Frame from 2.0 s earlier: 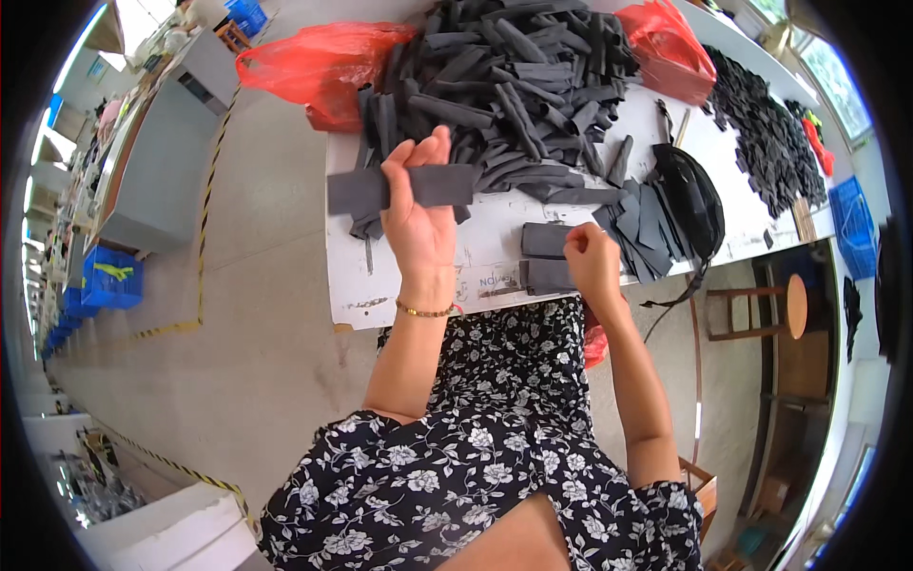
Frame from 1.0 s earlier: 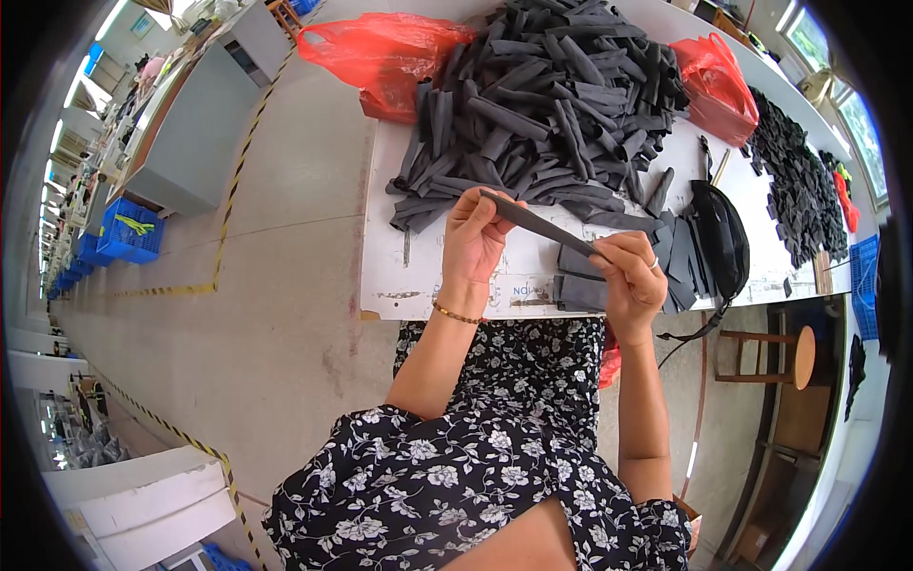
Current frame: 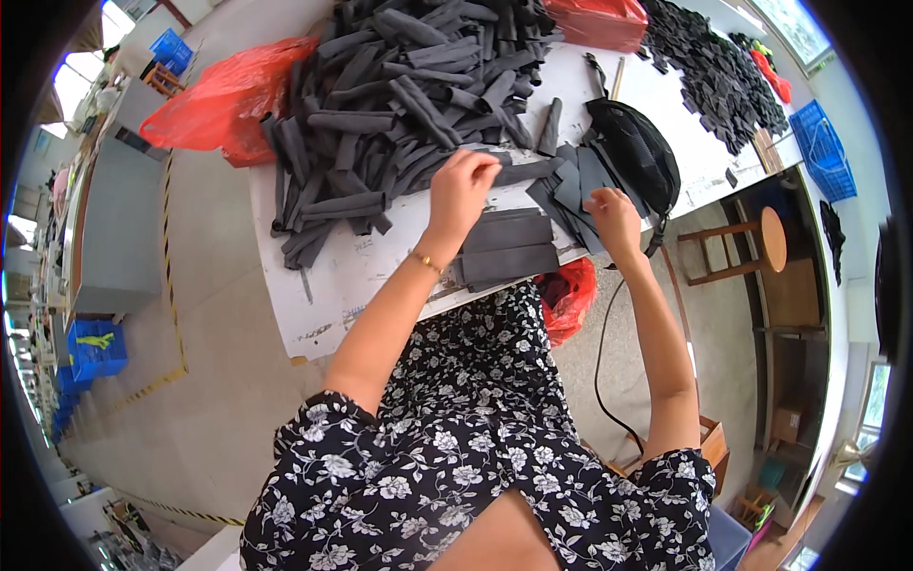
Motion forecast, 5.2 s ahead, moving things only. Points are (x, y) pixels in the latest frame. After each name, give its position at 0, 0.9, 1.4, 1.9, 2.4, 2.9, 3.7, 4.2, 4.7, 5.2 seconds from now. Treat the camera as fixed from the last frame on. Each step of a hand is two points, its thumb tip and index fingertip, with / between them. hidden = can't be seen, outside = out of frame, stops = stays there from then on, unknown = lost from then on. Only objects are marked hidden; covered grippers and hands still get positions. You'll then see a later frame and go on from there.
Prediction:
dark gray fabric sleeve: (522, 171) (497, 180) (430, 208) (435, 208) (391, 202) (399, 204) (410, 207) (379, 213) (361, 214) (367, 229)
flat gray insert strip: hidden (574, 181) (570, 167) (472, 192) (520, 187) (475, 214) (472, 209) (459, 219) (445, 233) (443, 247)
left hand: (499, 170)/(493, 164) (499, 190)/(477, 159) (430, 204)/(431, 194) (443, 208)/(445, 186) (406, 194)/(405, 183) (409, 192)/(413, 186) (414, 197)/(426, 190) (406, 201)/(402, 172) (399, 199)/(426, 188) (378, 208)/(414, 202)
right hand: (588, 205)/(596, 197) (577, 179)/(580, 177) (572, 181)/(574, 179) (489, 214)/(482, 190) (512, 221)/(533, 193) (497, 229)/(494, 206) (502, 220)/(498, 203) (463, 232)/(460, 189) (456, 250)/(450, 233) (449, 255)/(441, 231)

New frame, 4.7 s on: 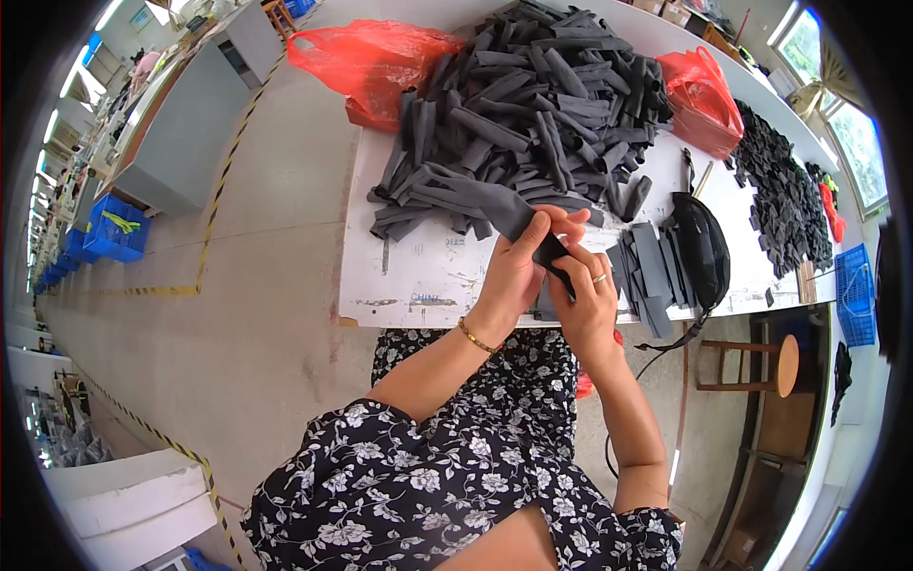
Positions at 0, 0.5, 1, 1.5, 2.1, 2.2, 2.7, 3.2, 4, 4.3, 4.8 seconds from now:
dark gray fabric sleeve: (506, 213) (498, 227) (489, 222) (495, 233) (498, 235) (496, 231) (529, 234) (601, 256) (571, 281) stops
dark gray fabric sleeve: (444, 200) (444, 200) (444, 200) (444, 200) (444, 200) (444, 200) (444, 200) (444, 200) (446, 205) (455, 207) (513, 239)
flat gray insert strip: hidden hidden hidden hidden hidden hidden hidden hidden (644, 253) (652, 267) (539, 235)
left hand: (538, 214)/(559, 215) (514, 215)/(543, 222) (529, 227)/(557, 242) (518, 211)/(545, 211) (522, 213)/(549, 213) (514, 208)/(541, 207) (486, 201)/(504, 180) (496, 195)/(502, 186) (435, 201)/(440, 210) (455, 197)/(456, 204) (521, 225)/(524, 213)
right hand: (554, 277)/(561, 259) (546, 279)/(554, 256) (551, 277)/(554, 263) (569, 279)/(574, 271) (568, 276)/(574, 265) (556, 273)/(568, 261) (572, 241)/(576, 242) (630, 252)/(626, 259) (643, 282)/(649, 278) (672, 262)/(669, 250) (548, 272)/(559, 265)

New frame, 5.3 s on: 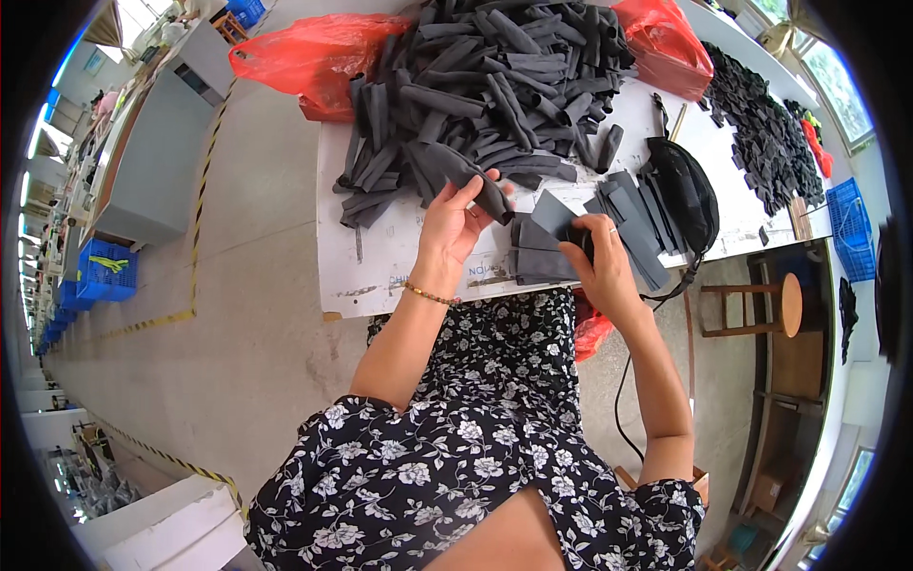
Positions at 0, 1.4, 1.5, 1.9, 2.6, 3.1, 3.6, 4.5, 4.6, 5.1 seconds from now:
dark gray fabric sleeve: (468, 178) (473, 174) (475, 174) (485, 179) (467, 136) (460, 178) (474, 199) (471, 198) (473, 198) (459, 188)
flat gray insert strip: (562, 221) (539, 199) (546, 198) (555, 205) (541, 230) (536, 215) hidden hidden hidden hidden
left hand: (476, 177)/(480, 173) (507, 186)/(490, 163) (507, 185)/(492, 161) (529, 197)/(493, 162) (520, 164)/(538, 175) (488, 171)/(512, 175) (504, 193)/(529, 196) (478, 182)/(507, 179) (480, 182)/(509, 179) (459, 167)/(494, 163)
right hand: (565, 247)/(578, 224) (573, 222)/(568, 202) (580, 220)/(574, 199) (559, 221)/(559, 195) (531, 262)/(550, 236) (546, 244)/(549, 231) (537, 241)/(532, 233) (533, 239)/(532, 236) (534, 239)/(532, 237) (537, 199)/(531, 208)

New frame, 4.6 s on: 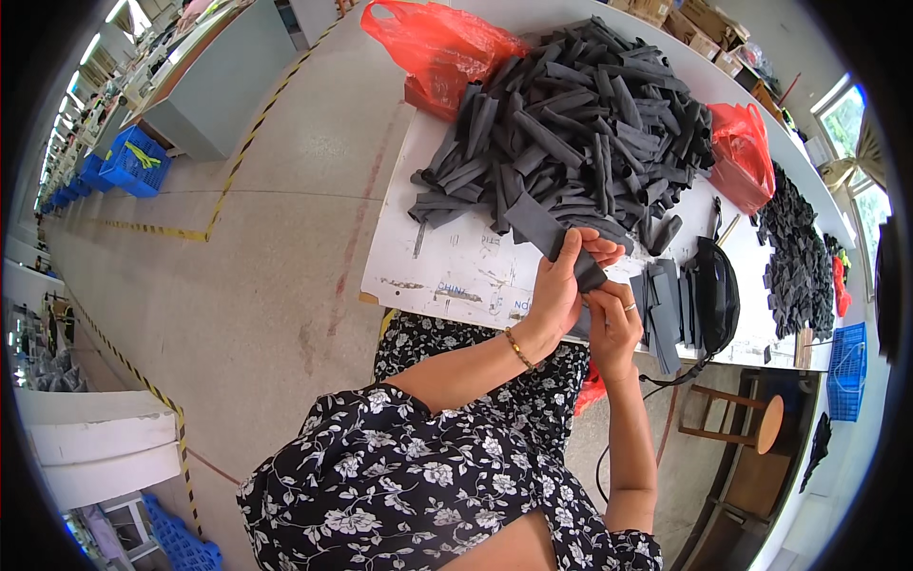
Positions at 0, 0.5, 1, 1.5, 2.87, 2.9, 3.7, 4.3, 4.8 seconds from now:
dark gray fabric sleeve: (553, 240) (550, 227) (513, 199) (548, 227) (595, 309) stops
dark gray fabric sleeve: hidden hidden hidden hidden (501, 202) (495, 202) (532, 224) (558, 216) (534, 207)
flat gray insert strip: hidden hidden hidden hidden (659, 294) (658, 293) (657, 305) (586, 259) (620, 279)
left hand: (572, 230)/(595, 237) (561, 210)/(590, 218) (508, 176)/(542, 176) (517, 192)/(536, 182) (511, 202)/(493, 206) (508, 203)/(490, 207) (532, 226)/(537, 219) (560, 236)/(570, 228) (540, 208)/(550, 208)
right hand: (593, 296)/(595, 294) (609, 262)/(600, 268) (587, 273)/(605, 260) (586, 256)/(596, 258) (655, 313)/(674, 308) (649, 314)/(672, 309) (646, 334)/(646, 328) (585, 292)/(590, 254) (622, 299)/(633, 272)

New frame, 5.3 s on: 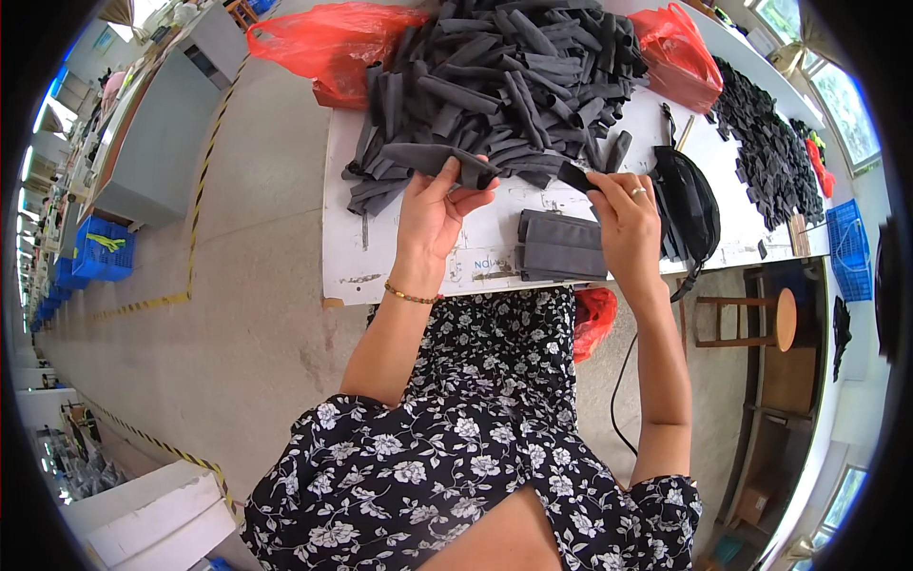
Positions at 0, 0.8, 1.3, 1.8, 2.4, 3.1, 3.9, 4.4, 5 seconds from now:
dark gray fabric sleeve: (442, 161) (450, 167) (460, 168) (463, 167) (439, 159) (449, 174) (465, 175) (470, 177) (441, 163)
flat gray insert strip: (579, 178) (536, 182) (533, 183) (535, 184) (526, 193) (519, 202) hidden hidden hidden
left hand: (454, 161)/(468, 156) (454, 163)/(467, 153) (471, 165)/(481, 152) (473, 164)/(482, 147) (475, 169)/(473, 128) (487, 170)/(516, 165) (469, 157)/(498, 147) (479, 160)/(508, 157) (444, 144)/(474, 127)
right hand: (598, 195)/(594, 177) (560, 202)/(552, 180) (573, 200)/(554, 179) (570, 201)/(554, 178) (525, 215)/(526, 168) (528, 222)/(527, 207) (534, 221)/(537, 210) (542, 217)/(543, 207) (582, 180)/(571, 176)

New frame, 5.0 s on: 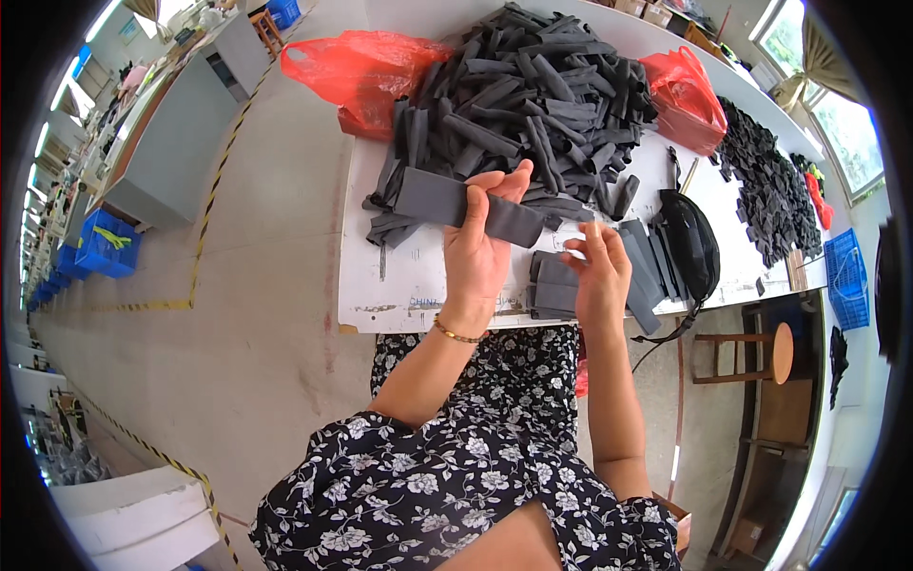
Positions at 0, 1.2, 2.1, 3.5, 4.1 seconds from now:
dark gray fabric sleeve: (468, 207) (525, 225) (515, 231) (540, 250) (521, 246)
left hand: (472, 190)/(501, 175) (485, 214)/(494, 219) (507, 235)/(513, 253) (390, 208)/(409, 193) (467, 224)/(480, 217)
right hand: (593, 226)/(583, 222) (570, 239)/(561, 243) (563, 241)/(552, 248) (586, 261)/(578, 267) (570, 261)/(565, 241)

